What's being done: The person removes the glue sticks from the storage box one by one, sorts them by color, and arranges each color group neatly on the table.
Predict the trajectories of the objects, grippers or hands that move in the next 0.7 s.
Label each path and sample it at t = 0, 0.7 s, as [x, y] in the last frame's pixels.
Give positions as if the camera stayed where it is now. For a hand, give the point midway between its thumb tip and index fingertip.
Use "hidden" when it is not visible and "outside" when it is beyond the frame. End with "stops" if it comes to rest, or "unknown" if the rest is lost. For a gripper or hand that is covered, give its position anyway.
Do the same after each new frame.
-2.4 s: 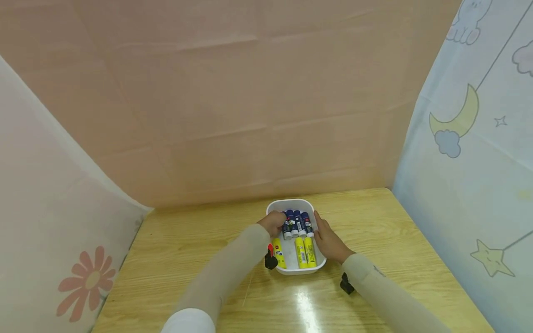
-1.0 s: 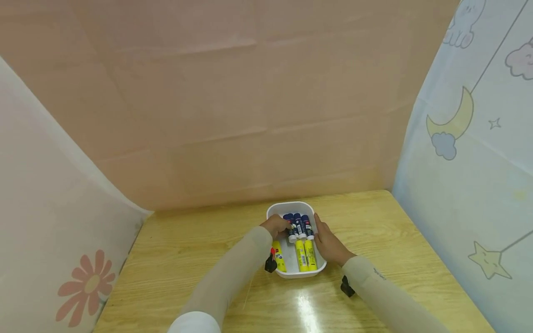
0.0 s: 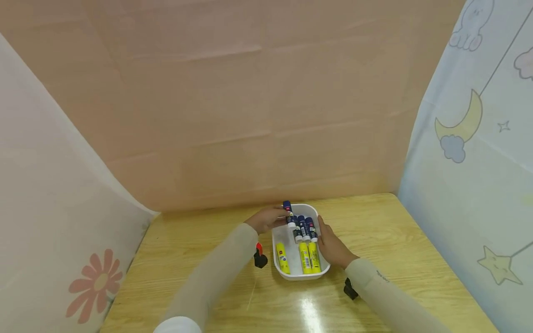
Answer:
dark blue glue stick: [289, 215] [263, 215]
left hand: [294, 215] [266, 215]

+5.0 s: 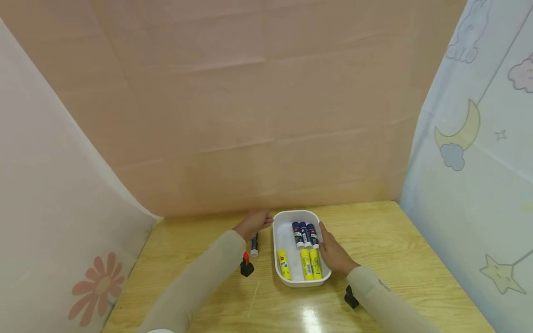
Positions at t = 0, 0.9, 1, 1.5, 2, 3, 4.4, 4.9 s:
left hand: [274, 214] [294, 226] [293, 227] [295, 226] [295, 229] [300, 231] unknown

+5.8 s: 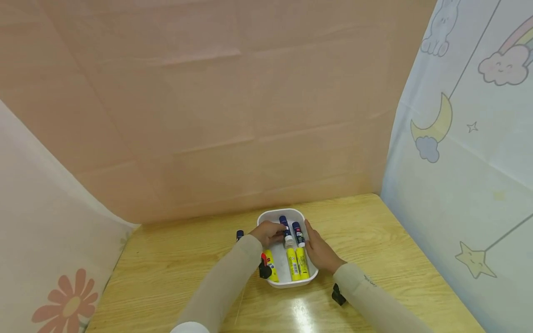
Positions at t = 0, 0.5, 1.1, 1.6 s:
dark blue glue stick: [286, 228] [287, 222] [268, 214] hidden
left hand: [289, 231] [291, 223] [270, 215] unknown

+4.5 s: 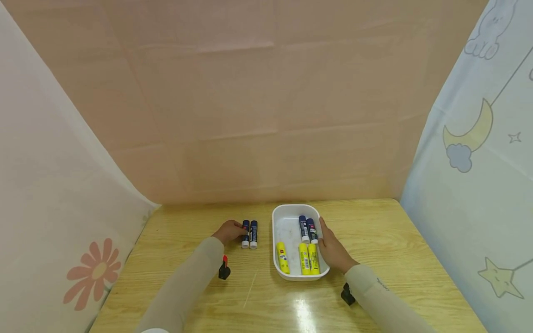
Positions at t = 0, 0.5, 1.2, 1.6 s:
left hand: [248, 233] [248, 232] [247, 228] [252, 223]

